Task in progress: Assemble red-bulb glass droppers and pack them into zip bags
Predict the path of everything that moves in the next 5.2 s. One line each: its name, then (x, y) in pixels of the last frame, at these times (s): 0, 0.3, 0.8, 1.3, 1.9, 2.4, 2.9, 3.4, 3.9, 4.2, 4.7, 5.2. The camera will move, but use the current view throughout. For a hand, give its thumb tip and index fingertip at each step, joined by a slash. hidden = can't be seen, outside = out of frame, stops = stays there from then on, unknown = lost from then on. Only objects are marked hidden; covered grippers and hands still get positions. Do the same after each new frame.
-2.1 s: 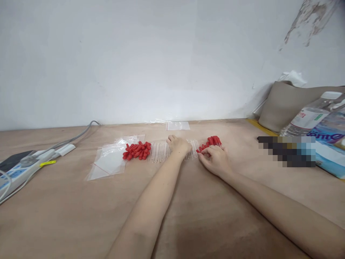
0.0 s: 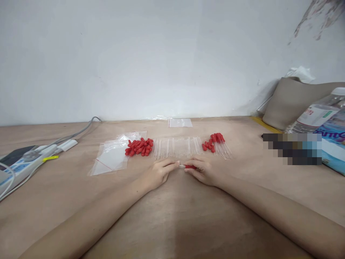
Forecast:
red rubber bulb: (190, 167) (189, 166) (214, 131) (213, 135) hidden hidden hidden hidden hidden hidden hidden hidden
clear glass dropper tube: (180, 166) (181, 166) (214, 144) (218, 147) hidden hidden hidden hidden hidden hidden hidden hidden
red rubber bulb: hidden hidden hidden hidden (212, 147) (206, 138) (195, 167) (197, 157) (190, 162) (191, 164) (192, 167) (189, 168)
clear glass dropper tube: hidden hidden hidden hidden hidden hidden hidden (180, 155) (179, 162) (181, 164) (181, 167) (181, 169)
left hand: (170, 167)/(182, 164) (172, 168)/(182, 164) (174, 165)/(178, 154) (175, 166)/(180, 160) (175, 167)/(179, 166) (180, 147)/(178, 148) (191, 142)/(185, 141) (176, 156)/(179, 155) (172, 165)/(179, 162) (173, 167)/(181, 163) (172, 169)/(183, 165) (176, 170)/(184, 167)
right hand: (188, 169)/(183, 167) (187, 167)/(182, 165) (212, 125)/(209, 125) (214, 131)/(217, 129) (212, 150)/(215, 152) (208, 140)/(208, 141) (199, 169)/(192, 164) (198, 160)/(193, 157) (192, 163)/(185, 162) (191, 166)/(185, 165) (191, 170)/(186, 169) (187, 171)/(182, 170)

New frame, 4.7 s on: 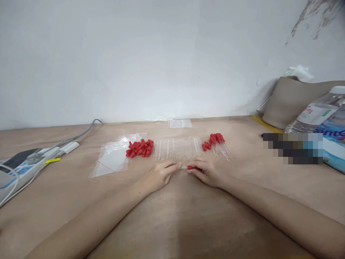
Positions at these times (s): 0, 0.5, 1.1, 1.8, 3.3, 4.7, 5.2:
red rubber bulb: (192, 168) (190, 168) (198, 143) (218, 135) hidden hidden hidden
clear glass dropper tube: (182, 168) (181, 169) (186, 153) (223, 147) hidden hidden hidden
red rubber bulb: hidden hidden hidden hidden (209, 134) (198, 158) (188, 160)
left hand: (173, 170)/(183, 166) (177, 171)/(185, 167) (178, 167)/(179, 152) (179, 168)/(181, 159) (177, 160)/(178, 158) (169, 162)/(173, 157) (171, 165)/(177, 161)
right hand: (191, 170)/(187, 170) (187, 171)/(182, 171) (197, 144)/(195, 140) (211, 137)/(217, 131) (211, 135)/(208, 135) (197, 160)/(193, 158) (188, 164)/(185, 162)

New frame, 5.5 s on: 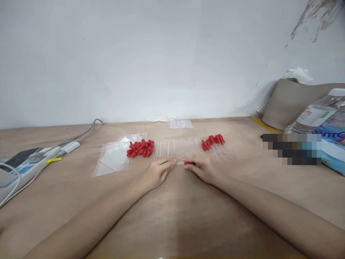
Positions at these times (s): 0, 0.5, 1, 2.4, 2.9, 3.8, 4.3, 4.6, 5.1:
red rubber bulb: hidden hidden hidden (208, 143) (205, 158) (210, 145) (208, 149) (197, 157) (191, 160)
clear glass dropper tube: hidden hidden hidden hidden hidden (197, 149) (196, 162) (179, 160) (180, 161)
left hand: (171, 167)/(178, 162) (172, 168)/(181, 165) (174, 168)/(182, 165) (173, 161)/(174, 159) (199, 143)/(194, 139) (200, 152)/(197, 146) (193, 163)/(189, 165) (172, 161)/(175, 161) (172, 163)/(179, 160)
right hand: (187, 166)/(182, 164) (186, 169)/(185, 170) (184, 168)/(181, 168) (209, 140)/(209, 140) (204, 160)/(200, 158) (211, 147)/(208, 146) (208, 151)/(206, 149) (197, 158)/(192, 157) (190, 162)/(186, 160)

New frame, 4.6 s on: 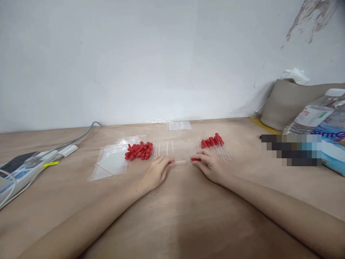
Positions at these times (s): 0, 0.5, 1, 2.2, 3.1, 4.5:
red rubber bulb: (196, 159) (190, 163) (191, 167) (188, 169) (187, 169) (221, 125)
clear glass dropper tube: (177, 163) (179, 164) (180, 168) (179, 170) (179, 170) (222, 140)
left hand: (171, 164)/(174, 164) (171, 166)/(178, 163) (173, 169)/(180, 167) (176, 171)/(182, 168) stops
right hand: (196, 161)/(191, 159) (189, 165)/(184, 163) (189, 169)/(187, 170) (184, 172)/(183, 173) (186, 172)/(182, 172) (216, 129)/(217, 126)

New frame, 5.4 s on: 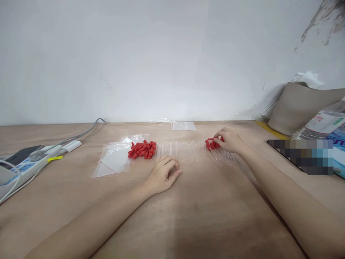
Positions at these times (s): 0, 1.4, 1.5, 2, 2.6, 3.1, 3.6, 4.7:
red rubber bulb: (212, 140) (197, 155) (195, 160) (189, 163) (189, 164) (189, 167) (187, 169) hidden
clear glass dropper tube: hidden (180, 151) (180, 159) (177, 162) (178, 164) (179, 168) (178, 169) hidden
left hand: (179, 170)/(178, 171) (179, 150)/(178, 151) (176, 159)/(177, 159) (175, 165)/(177, 164) (176, 167)/(178, 165) (177, 171)/(181, 168) (179, 171)/(181, 170) (173, 165)/(175, 162)
right hand: (216, 138)/(215, 139) (199, 158)/(197, 153) (195, 162)/(194, 158) (188, 165)/(183, 162) (187, 167)/(181, 164) (187, 171)/(182, 170) (183, 172)/(180, 172) (211, 142)/(210, 141)

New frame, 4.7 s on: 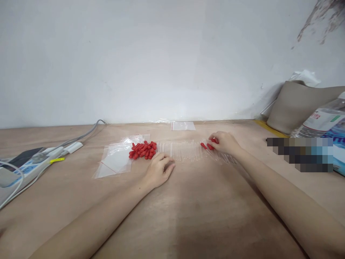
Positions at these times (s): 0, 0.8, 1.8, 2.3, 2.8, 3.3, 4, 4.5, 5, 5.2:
red rubber bulb: (210, 147) (213, 135) (190, 165) (190, 168) (189, 171) (187, 169) (220, 131) (213, 136) hidden hidden
clear glass dropper tube: hidden hidden (178, 165) (181, 168) (182, 171) (181, 170) (220, 144) hidden hidden hidden
red-bulb glass dropper: (206, 149) (206, 149) (206, 149) (206, 149) (206, 149) (206, 149) (206, 149) (206, 149) (207, 148) (221, 137)
left hand: (174, 164)/(176, 162) (173, 147)/(168, 146) (174, 167)/(179, 165) (176, 170)/(181, 168) (178, 173)/(183, 171) (179, 172)/(185, 169) (177, 169)/(180, 166) (177, 168)/(180, 169) stops
right hand: (211, 142)/(210, 140) (215, 135)/(215, 137) (188, 167)/(185, 166) (190, 170)/(186, 170) (189, 174)/(184, 172) (186, 172)/(181, 170) (212, 125)/(216, 126) (211, 137)/(212, 137) (208, 149)/(216, 156) (221, 142)/(226, 148)

